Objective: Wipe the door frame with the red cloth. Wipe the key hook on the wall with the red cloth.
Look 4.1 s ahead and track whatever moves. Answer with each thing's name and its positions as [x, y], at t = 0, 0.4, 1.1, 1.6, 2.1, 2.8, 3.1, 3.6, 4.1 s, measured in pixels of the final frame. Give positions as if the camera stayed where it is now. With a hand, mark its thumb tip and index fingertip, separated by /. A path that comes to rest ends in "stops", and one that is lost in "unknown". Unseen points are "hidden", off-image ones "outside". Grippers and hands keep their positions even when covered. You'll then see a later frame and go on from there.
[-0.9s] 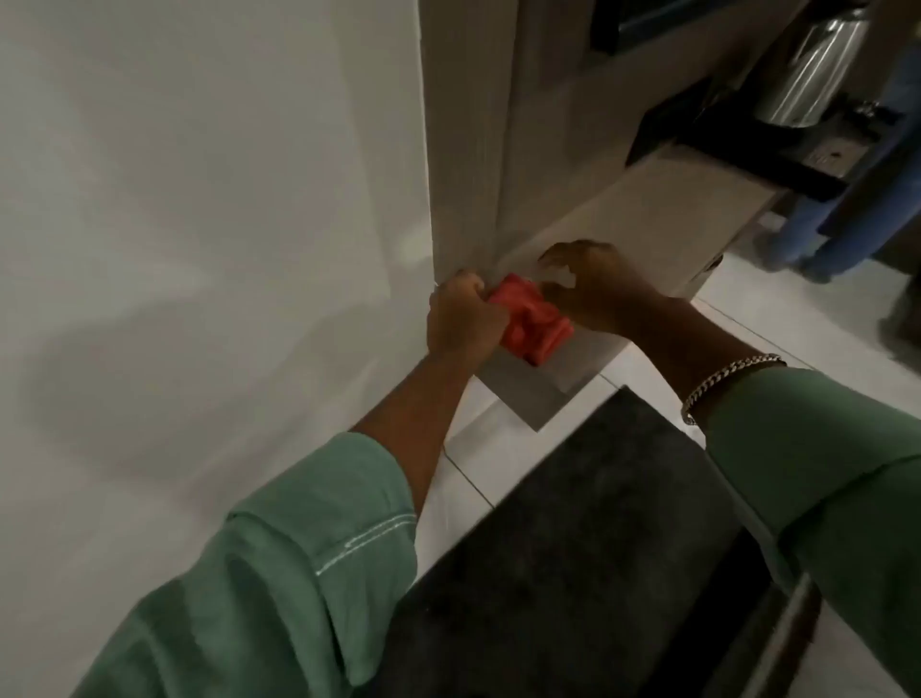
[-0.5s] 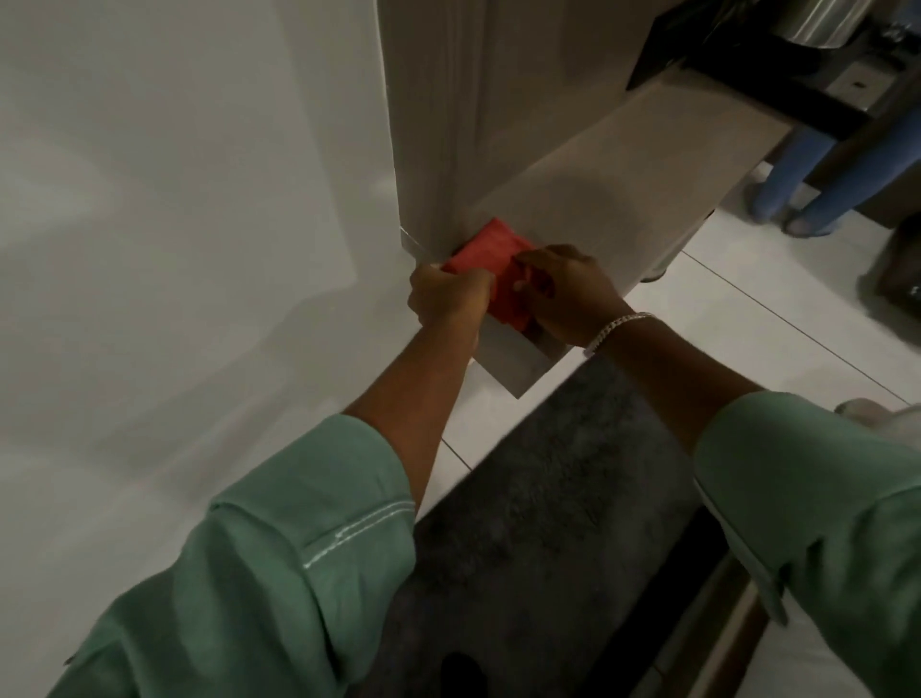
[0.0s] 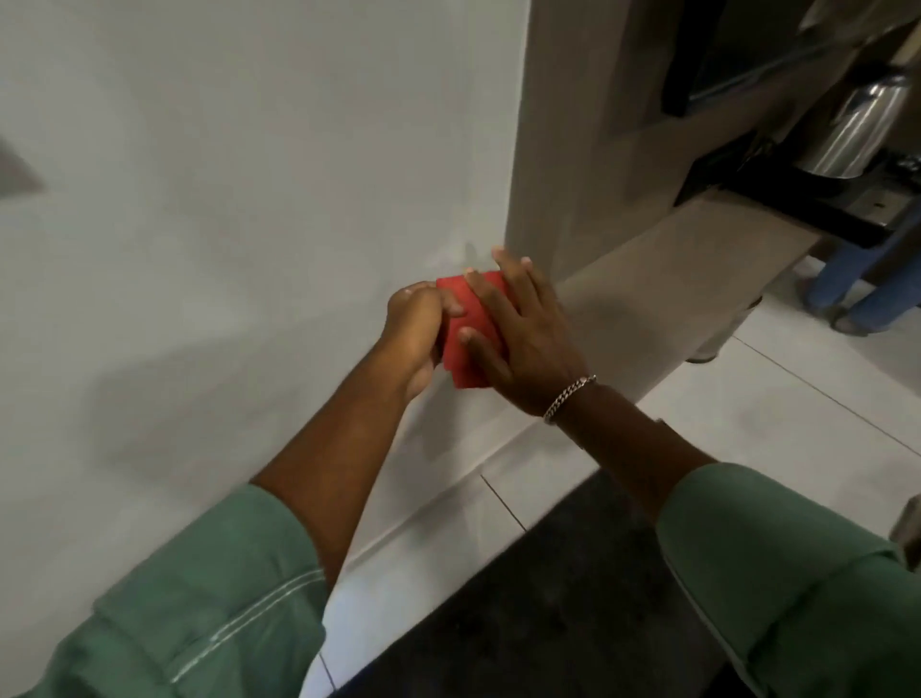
folded red cloth: [475, 327] outside hidden hidden hidden hidden hidden hidden hidden
left hand: [444, 311]/[459, 298] outside unknown
right hand: [447, 325]/[462, 264] outside unknown

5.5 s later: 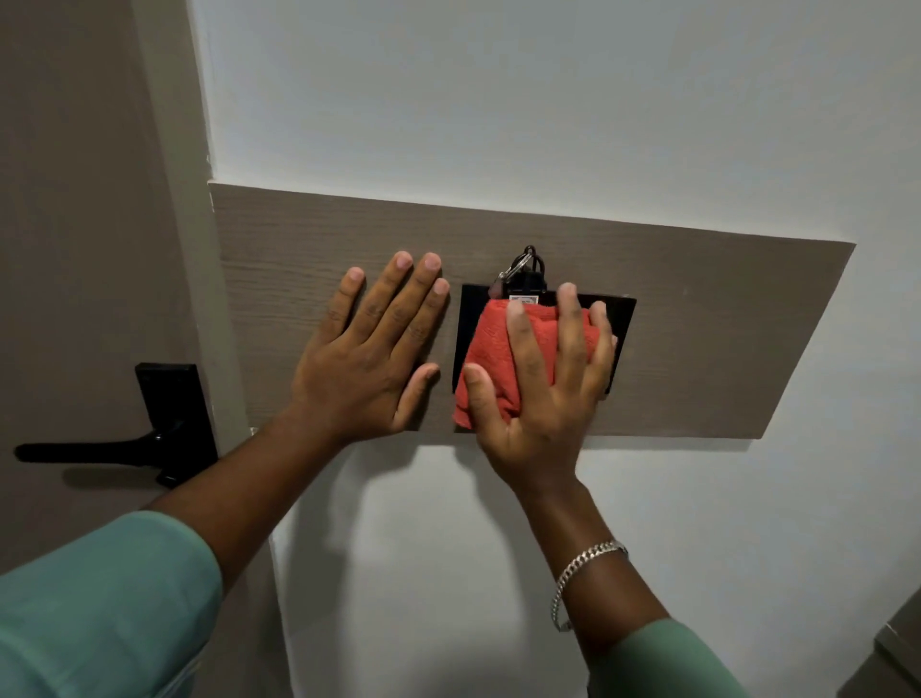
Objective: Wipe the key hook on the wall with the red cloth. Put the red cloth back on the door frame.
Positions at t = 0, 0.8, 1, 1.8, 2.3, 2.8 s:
folded red cloth: [527, 364] [534, 349] [548, 352] [533, 377] [697, 494] outside
left hand: [432, 351]/[432, 272] [433, 355]/[434, 273] [434, 357]/[434, 274] [514, 395]/[503, 381] [707, 493]/[684, 474] outside
right hand: [480, 362]/[520, 309] [481, 337]/[529, 278] [481, 344]/[527, 278] [493, 401]/[540, 296] [713, 518]/[761, 441] outside

